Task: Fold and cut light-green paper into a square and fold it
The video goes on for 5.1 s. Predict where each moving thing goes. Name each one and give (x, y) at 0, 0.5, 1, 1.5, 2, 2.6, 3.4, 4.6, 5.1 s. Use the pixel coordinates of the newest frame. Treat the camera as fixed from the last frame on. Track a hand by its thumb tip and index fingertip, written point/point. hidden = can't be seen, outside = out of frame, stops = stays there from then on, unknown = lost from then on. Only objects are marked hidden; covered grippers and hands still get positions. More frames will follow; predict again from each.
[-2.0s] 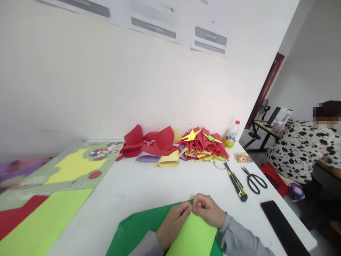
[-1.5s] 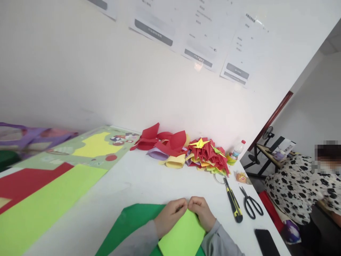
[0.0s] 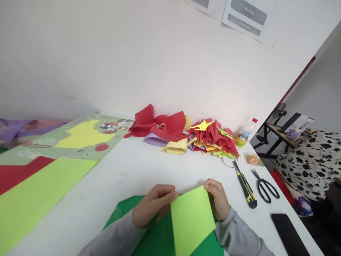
folded light-green paper square: (192, 219) (186, 239) (183, 242) (178, 244) (182, 244) (196, 225) (184, 243) (180, 206) (186, 217)
left hand: (181, 190)/(166, 205) (194, 207)/(182, 215) (193, 206)/(184, 213) (190, 203)/(180, 214) (194, 209)/(183, 218) (190, 203)/(172, 214) (194, 210)/(181, 219) (180, 183)/(172, 195) (187, 193)/(180, 204)
right hand: (203, 186)/(205, 193) (190, 203)/(194, 207) (189, 204)/(192, 213) (186, 207)/(190, 216) (187, 205)/(193, 212) (202, 187)/(205, 192) (188, 206)/(192, 212) (203, 189)/(205, 195) (195, 195)/(197, 200)

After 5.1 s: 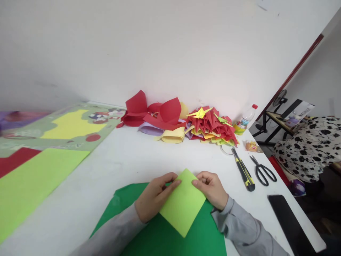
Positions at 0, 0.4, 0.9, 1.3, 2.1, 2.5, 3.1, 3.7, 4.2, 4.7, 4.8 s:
folded light-green paper square: (184, 202) (195, 184) (195, 189) (192, 216) (188, 232) (200, 211) (199, 195) (196, 185) (200, 182) stops
left hand: (184, 179)/(178, 190) (179, 173)/(174, 185) (180, 180)/(167, 191) (187, 194)/(176, 201) (192, 197)/(184, 206) (188, 190)/(177, 200) (186, 185)/(183, 189) (196, 203)/(190, 219) (192, 213)/(195, 211) (191, 219)/(195, 211) (193, 211)/(194, 214)
right hand: (192, 182)/(195, 185) (205, 167)/(206, 173) (206, 169)/(203, 177) (196, 181)/(196, 189) (186, 195)/(196, 204) (203, 173)/(205, 180) (211, 164)/(210, 174) (202, 171)/(202, 175) (206, 167)/(206, 171) stops

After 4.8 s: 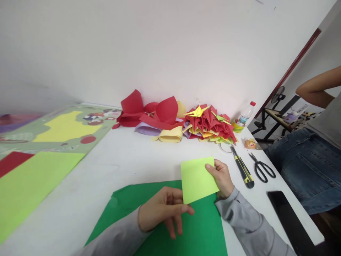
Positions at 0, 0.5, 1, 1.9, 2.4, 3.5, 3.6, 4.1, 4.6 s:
folded light-green paper square: (199, 179) (200, 177) (195, 192) (190, 190) (187, 207) (183, 229) (184, 229) (192, 219) (200, 205)
left hand: (192, 211)/(193, 213) (187, 207)/(188, 209) (189, 201)/(194, 196) (185, 182)/(185, 186) (188, 187)/(188, 195) (188, 192)/(179, 207) (188, 192)/(179, 207) (187, 194)/(175, 208) (182, 188)/(168, 203)
right hand: (205, 165)/(206, 168) (207, 164)/(206, 165) (199, 176)/(195, 166) (198, 172)/(198, 177) (191, 180)/(192, 187) (187, 196)/(192, 201) (187, 195)/(193, 200) (195, 179)/(199, 188) (206, 167)/(208, 174)

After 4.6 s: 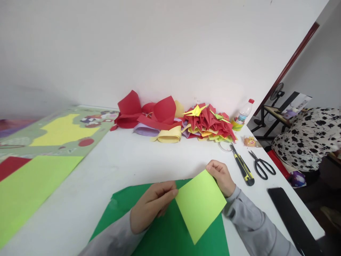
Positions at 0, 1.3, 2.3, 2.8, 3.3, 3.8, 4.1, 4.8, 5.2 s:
folded light-green paper square: (200, 203) (174, 214) (174, 190) (173, 192) (180, 188) (181, 193) (179, 195) (181, 193) (181, 192)
left hand: (181, 188)/(167, 203) (177, 179)/(172, 193) (176, 174)/(174, 172) (177, 174)/(174, 175) (173, 180)/(173, 174) (178, 229)/(185, 192) (173, 236)/(186, 190) (175, 229)/(185, 189) (175, 222)/(186, 186)
right hand: (205, 166)/(207, 173) (188, 189)/(192, 193) (194, 184)/(193, 183) (188, 187)/(187, 181) (194, 191)/(188, 181) (193, 198)/(186, 191) (191, 194)/(186, 192) (195, 194)/(188, 189) (195, 191)/(187, 187)

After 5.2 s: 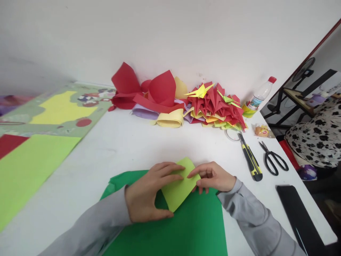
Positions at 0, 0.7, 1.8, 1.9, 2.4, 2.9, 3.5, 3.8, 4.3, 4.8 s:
folded light-green paper square: (180, 183) (178, 184) (186, 188) (192, 191) (191, 177) (180, 192) (180, 196) (192, 191) (188, 175) (181, 165)
left hand: (173, 211)/(185, 177) (172, 219)/(185, 180) (164, 175)/(175, 171) (165, 179)/(177, 166) (178, 180)/(177, 156) (191, 214)/(179, 157) (189, 201)/(179, 158) (178, 182)/(177, 157) (171, 170)/(169, 169) (170, 169)/(163, 173)
right hand: (194, 186)/(187, 178) (191, 180)/(192, 180) (207, 174)/(203, 177) (208, 171)/(205, 173) (209, 165)/(211, 167) (193, 189)/(195, 185) (195, 189)/(196, 183) (205, 175)/(201, 172) (212, 178)/(216, 152) (191, 208)/(180, 189)

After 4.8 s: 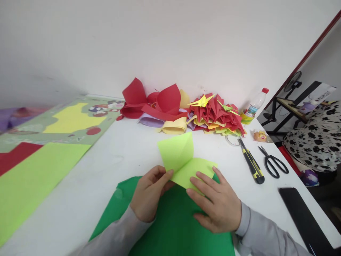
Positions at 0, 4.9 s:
folded light-green paper square: (186, 167) (185, 181)
right hand: (197, 210)/(187, 190) (211, 177)/(204, 174)

